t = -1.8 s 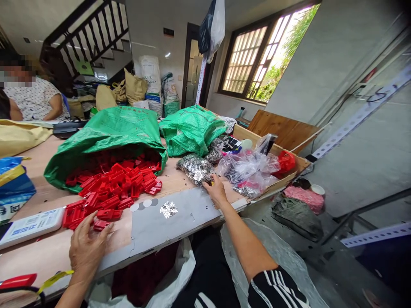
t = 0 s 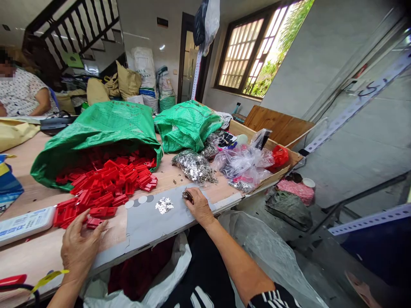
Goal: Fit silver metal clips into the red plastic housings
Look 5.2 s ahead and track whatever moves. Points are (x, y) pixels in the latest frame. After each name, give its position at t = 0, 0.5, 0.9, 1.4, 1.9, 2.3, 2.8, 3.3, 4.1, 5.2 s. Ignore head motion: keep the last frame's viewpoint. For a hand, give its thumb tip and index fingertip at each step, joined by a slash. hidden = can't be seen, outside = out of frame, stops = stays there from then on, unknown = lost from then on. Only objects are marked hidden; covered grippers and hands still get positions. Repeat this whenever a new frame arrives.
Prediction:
right hand: (188, 199)/(185, 190) (187, 180)/(184, 177) (179, 179)/(180, 175) (180, 179)/(181, 176) (186, 194)/(182, 195) (182, 200)/(178, 194) (182, 194)/(179, 193) (185, 195)/(178, 194) (183, 194)/(177, 193) (178, 192)/(176, 192)

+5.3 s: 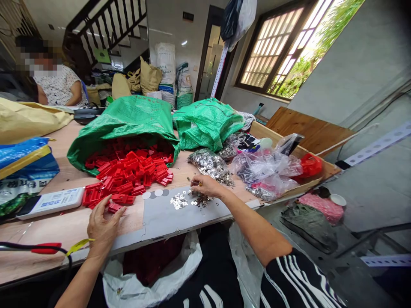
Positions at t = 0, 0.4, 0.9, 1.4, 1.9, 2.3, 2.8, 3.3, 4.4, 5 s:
left hand: (123, 205)/(111, 195) (123, 205)/(111, 194) (123, 205)/(110, 194) (123, 205)/(110, 195) (123, 206)/(110, 195) (122, 205)/(110, 195) (122, 205)/(110, 195) (122, 205)/(110, 195) (189, 213)/(194, 208) (191, 206)/(193, 208)
right hand: (192, 192)/(192, 191) (193, 190)/(192, 189) (190, 179)/(188, 179) (208, 193)/(204, 190) (213, 200)/(210, 199) (196, 204)/(195, 201) (194, 208)/(190, 205) (208, 206)/(204, 201) (198, 210)/(198, 209) (197, 210)/(199, 207)

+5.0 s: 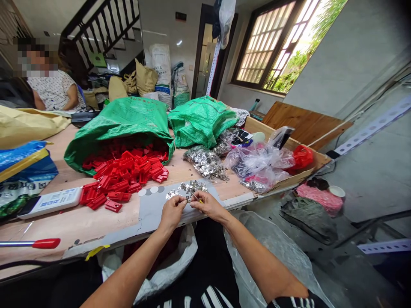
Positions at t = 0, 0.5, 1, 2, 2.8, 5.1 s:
red plastic housing: (113, 205) (113, 205) (113, 205) (113, 205) (112, 205) (136, 224)
small yellow-handled screwdriver: (198, 200) (207, 199) (202, 208) (202, 210) (205, 204) (174, 211)
single silver metal clip: hidden hidden (193, 213) (191, 214) (194, 204) (157, 212)
left hand: (186, 200)/(188, 203) (184, 202)/(187, 203) (194, 212)/(195, 216) (191, 215)/(190, 219) (113, 211)/(119, 198) (146, 226)/(140, 214)
right hand: (191, 203)/(193, 202) (199, 199)/(199, 197) (193, 208)/(195, 209) (193, 213)/(194, 213) (196, 203)/(197, 205) (159, 215)/(163, 212)

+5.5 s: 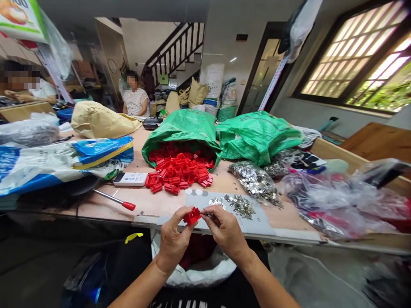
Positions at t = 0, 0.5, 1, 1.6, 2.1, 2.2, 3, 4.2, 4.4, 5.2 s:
red plastic housing: (192, 216) (195, 220) (198, 221) (211, 214) (208, 215) (208, 215) (209, 216) (209, 217) (208, 216) (201, 226)
small yellow-handled screwdriver: (215, 220) (216, 223) (218, 218) (223, 218) (223, 217) (223, 217) (223, 218) (225, 220) (224, 218) (216, 222)
left hand: (193, 222)/(192, 210) (194, 225)/(195, 213) (194, 226)/(197, 214) (204, 235)/(201, 207) (184, 180)/(92, 135) (194, 190)/(147, 150) (192, 200)/(163, 169) (200, 231)/(191, 198) (202, 242)/(199, 209) (200, 230)/(202, 217)
right hand: (204, 216)/(202, 217) (204, 218)/(200, 221) (204, 216)/(208, 219) (213, 214)/(214, 215) (213, 215)/(213, 215) (213, 215)/(213, 216) (213, 216)/(213, 215) (213, 217)/(213, 216) (213, 217)/(213, 216) (207, 224)/(206, 225)

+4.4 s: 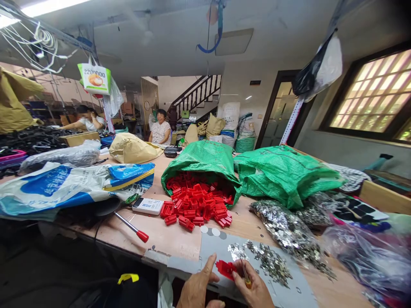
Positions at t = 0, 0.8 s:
red plastic housing: (225, 269) (216, 281)
small yellow-handled screwdriver: (246, 276) (235, 279)
left hand: (218, 307)/(214, 256) (216, 287)/(218, 268)
right hand: (232, 271)/(232, 271) (224, 279)/(223, 281)

